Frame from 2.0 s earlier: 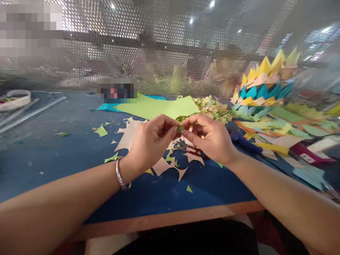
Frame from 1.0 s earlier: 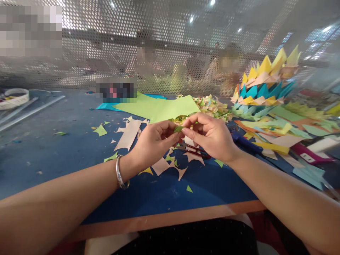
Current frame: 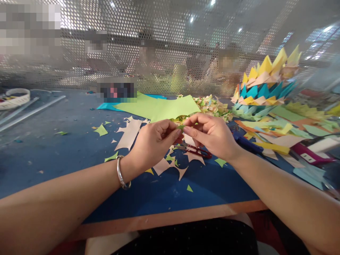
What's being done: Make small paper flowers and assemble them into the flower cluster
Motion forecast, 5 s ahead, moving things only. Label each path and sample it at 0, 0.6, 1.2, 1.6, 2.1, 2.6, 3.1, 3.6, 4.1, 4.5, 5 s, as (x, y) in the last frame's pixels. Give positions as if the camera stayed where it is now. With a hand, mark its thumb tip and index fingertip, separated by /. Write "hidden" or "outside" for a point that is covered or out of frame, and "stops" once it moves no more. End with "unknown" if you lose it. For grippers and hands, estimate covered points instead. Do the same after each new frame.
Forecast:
left hand: (181, 132)/(180, 138) (185, 136)/(183, 142) (182, 138)/(178, 147) (183, 133)/(180, 143) (181, 131)/(179, 138) (181, 126)/(180, 134) (183, 127)/(180, 135) (186, 137)/(185, 148) (186, 137)/(183, 148) (186, 135)/(183, 140) (186, 137)/(179, 134)
right hand: (182, 131)/(185, 131) (182, 131)/(186, 132) (181, 132)/(186, 134) (183, 129)/(186, 132) (186, 125)/(186, 132) (184, 128)/(186, 132) (184, 130)/(188, 134) stops

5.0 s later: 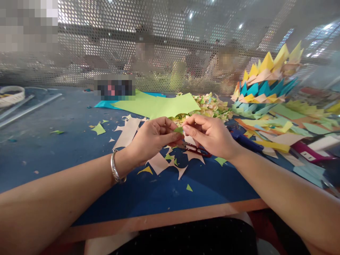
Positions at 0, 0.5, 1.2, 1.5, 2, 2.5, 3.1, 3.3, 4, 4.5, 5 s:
small green paper piece: (179, 130) (180, 133) (181, 131) (181, 130) (179, 131) (181, 130) (179, 156) stops
small pale pink paper piece: hidden hidden hidden hidden hidden hidden hidden hidden (169, 130) (174, 132) (178, 134)
left hand: (185, 135)/(179, 133) (183, 133)/(180, 134) (183, 130)/(178, 134) (184, 133)/(181, 138) (182, 137)/(174, 147) (177, 125)/(172, 140) (164, 144)/(160, 142) (165, 143)/(162, 138) (171, 131)/(168, 131) (174, 133)/(173, 136) (180, 136)/(181, 142)
right hand: (183, 129)/(185, 134) (183, 130)/(185, 134) (184, 130)/(188, 134) (184, 129)/(187, 134) (183, 130)/(186, 135) (184, 129)/(189, 134) (184, 152)/(187, 155) (184, 152)/(187, 154) (182, 146)/(184, 148) (181, 138)/(180, 137) (182, 137)/(184, 139)

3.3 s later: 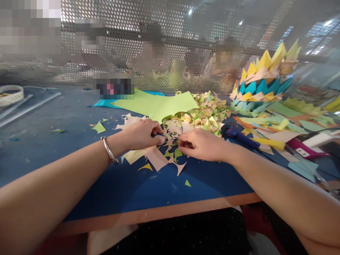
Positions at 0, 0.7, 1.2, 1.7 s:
small pale pink paper piece: hidden (168, 128) (173, 130) (176, 132)
left hand: (164, 141)/(161, 136) (170, 129)/(167, 129) (173, 131)/(172, 134) (178, 134)/(179, 140)
right hand: (182, 149)/(186, 152) (181, 144)/(182, 145) (180, 136)/(179, 135) (181, 135)/(182, 137)

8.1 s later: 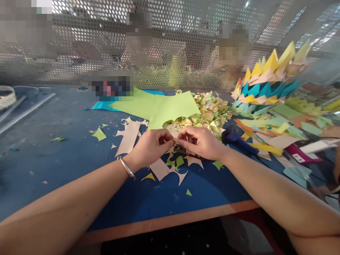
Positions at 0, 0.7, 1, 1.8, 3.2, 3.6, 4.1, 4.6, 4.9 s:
left hand: (174, 142)/(172, 146) (176, 141)/(174, 147) (176, 143)/(176, 147) (178, 146)/(173, 151) (176, 140)/(179, 143) (175, 136)/(177, 141) (174, 136)/(176, 141) (179, 143)/(181, 150) (179, 145)/(182, 152)
right hand: (177, 143)/(180, 144) (181, 145)/(185, 145) (182, 146)/(186, 145) (182, 148)/(185, 149) (184, 147)/(177, 143) stops

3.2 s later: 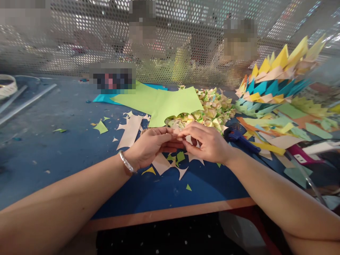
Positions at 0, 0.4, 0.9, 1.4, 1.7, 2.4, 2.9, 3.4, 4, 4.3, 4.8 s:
left hand: (178, 136)/(181, 138) (178, 131)/(180, 137) (176, 131)/(178, 137) (182, 139)/(183, 145) (181, 140)/(184, 148) (177, 131)/(178, 132) (174, 128)/(173, 137) (183, 140)/(179, 136) (181, 138)/(178, 137) (181, 138)/(178, 139) (181, 140)/(178, 141)
right hand: (186, 142)/(180, 139) (185, 142)/(179, 139) (183, 142)/(178, 138) (185, 138)/(184, 141) (184, 140)/(184, 141) (186, 138)/(189, 138) (186, 137)/(188, 138) (184, 137)/(186, 138) (183, 138)/(185, 138) stops

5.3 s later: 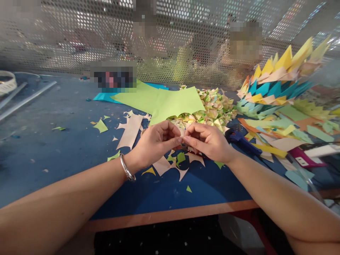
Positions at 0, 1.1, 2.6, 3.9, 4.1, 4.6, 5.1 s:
small pale pink paper piece: (182, 135) (181, 133) (175, 132) (174, 134) (173, 134) (175, 131) (174, 134)
peach paper strip: hidden (192, 141) (192, 141) (189, 142) (185, 141) (181, 141) (186, 142)
left hand: (184, 140)/(180, 139) (181, 132)/(179, 139) (175, 128)/(172, 139) (178, 131)/(175, 141) (178, 131)/(174, 141) (179, 130)/(174, 139) (177, 129)/(175, 137)
right hand: (184, 140)/(188, 142) (187, 137)/(190, 140) (197, 135)/(201, 140) (193, 129)/(189, 129) (191, 131)/(186, 127) (186, 137)/(188, 137) (191, 132)/(193, 133)

